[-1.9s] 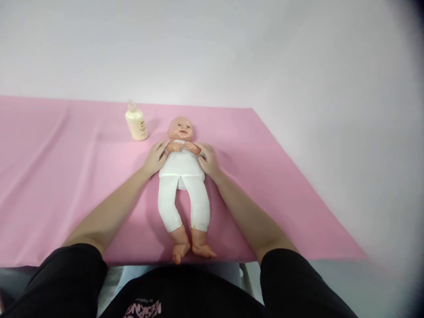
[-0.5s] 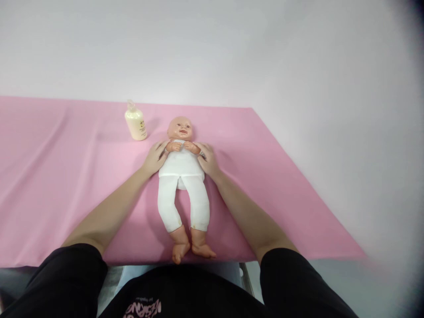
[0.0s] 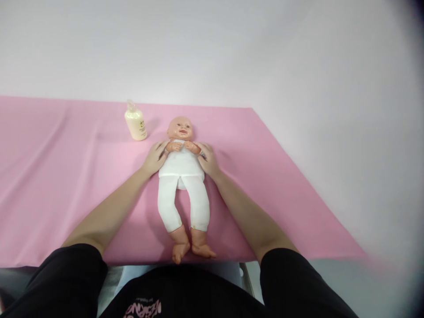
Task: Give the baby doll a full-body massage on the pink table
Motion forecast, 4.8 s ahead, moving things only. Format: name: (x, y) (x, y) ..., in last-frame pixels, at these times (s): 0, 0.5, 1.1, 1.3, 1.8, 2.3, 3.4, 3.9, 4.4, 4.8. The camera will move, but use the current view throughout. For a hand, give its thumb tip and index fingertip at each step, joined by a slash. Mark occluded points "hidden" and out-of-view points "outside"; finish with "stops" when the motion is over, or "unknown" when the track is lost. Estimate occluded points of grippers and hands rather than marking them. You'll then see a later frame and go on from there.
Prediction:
left hand: (168, 151)/(171, 141) (169, 151)/(171, 141) (169, 151)/(171, 141) (169, 151)/(170, 141) (137, 139)/(142, 135) (136, 139)/(140, 139) (142, 139)/(142, 135) (134, 140)/(139, 138) (170, 151)/(171, 141) (168, 150)/(169, 141)
right hand: (200, 156)/(192, 143) (199, 156)/(193, 143) (199, 156)/(192, 143) (199, 156)/(192, 143) (217, 146)/(224, 134) (219, 146)/(227, 134) (212, 146)/(220, 131) (220, 146)/(229, 134) (199, 155)/(192, 143) (199, 154)/(194, 142)

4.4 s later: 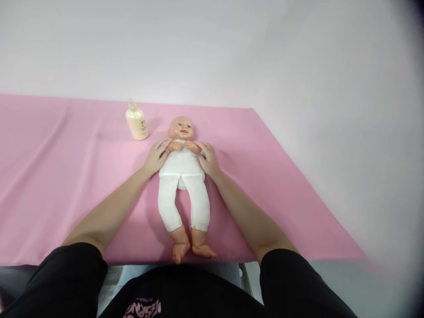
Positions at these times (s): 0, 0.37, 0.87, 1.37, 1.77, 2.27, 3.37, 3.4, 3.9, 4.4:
left hand: (170, 151)/(172, 141) (169, 150)/(170, 140) (139, 138)/(141, 133) (135, 140)/(139, 136) (150, 140)/(149, 131) (168, 151)/(173, 142) (135, 141)/(139, 140) (135, 141)/(139, 140) (159, 144)/(158, 134) (165, 147)/(161, 139)
right hand: (199, 155)/(193, 143) (200, 154)/(195, 142) (220, 145)/(228, 134) (222, 148)/(229, 138) (208, 147)/(215, 133) (199, 155)/(193, 145) (223, 148)/(230, 136) (223, 148)/(229, 136) (203, 149)/(206, 137) (201, 150)/(206, 138)

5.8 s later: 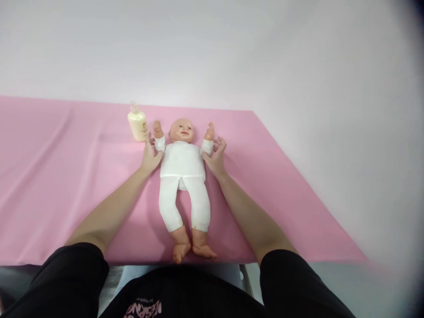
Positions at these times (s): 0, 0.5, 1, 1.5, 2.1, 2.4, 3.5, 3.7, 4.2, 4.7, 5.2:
left hand: (164, 150)/(150, 132) (173, 164)/(172, 156) (165, 149)/(156, 133) (161, 150)/(158, 140) (169, 154)/(161, 137) (171, 158)/(171, 144) (163, 149)/(157, 137) (163, 147)/(152, 132) (170, 167)/(173, 158) unknown
right hand: (203, 152)/(217, 137) (194, 165)/(197, 161) (208, 148)/(220, 135) (206, 149)/(207, 140) (202, 152)/(212, 137) (196, 159)/(200, 142) (204, 147)/(209, 135) (203, 150)/(216, 133) (198, 171)/(195, 156) (199, 134)/(198, 129) (201, 135)/(203, 127)

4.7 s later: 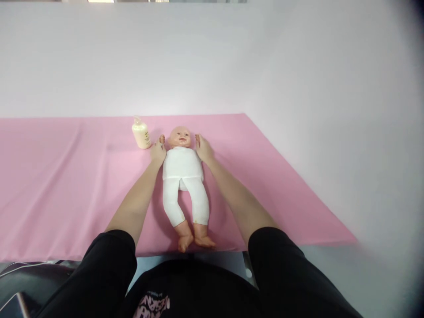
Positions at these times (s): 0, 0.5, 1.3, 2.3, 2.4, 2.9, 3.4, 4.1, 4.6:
right hand: (197, 139)/(195, 135) (199, 140)/(200, 132) (199, 157)/(198, 144) (201, 145)/(202, 137) (200, 151)/(205, 141) (203, 167)/(198, 158) (202, 145)/(204, 137) (201, 143)/(199, 141) unknown

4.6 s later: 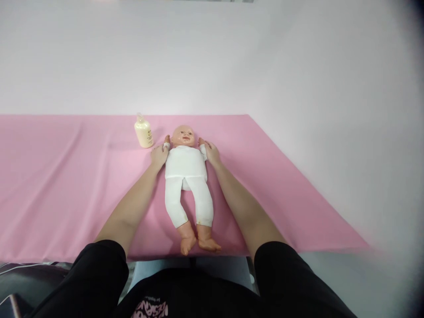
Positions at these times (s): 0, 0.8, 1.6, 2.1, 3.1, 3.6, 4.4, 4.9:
left hand: (166, 145)/(166, 148) (166, 145)/(166, 148) (166, 145)/(167, 148) (166, 145)/(167, 147) (171, 167)/(176, 162) unknown

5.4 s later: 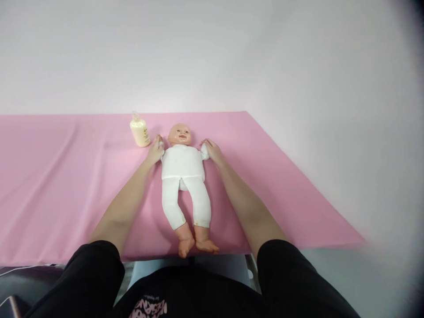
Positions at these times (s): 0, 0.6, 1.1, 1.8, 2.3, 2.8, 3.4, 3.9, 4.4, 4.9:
left hand: (166, 143)/(159, 135) (187, 161)/(185, 160) (173, 145)/(168, 133) (165, 140)/(157, 128) (169, 167)/(173, 158) (163, 145)/(160, 135) (165, 162)/(167, 152) (163, 148)/(161, 140) unknown

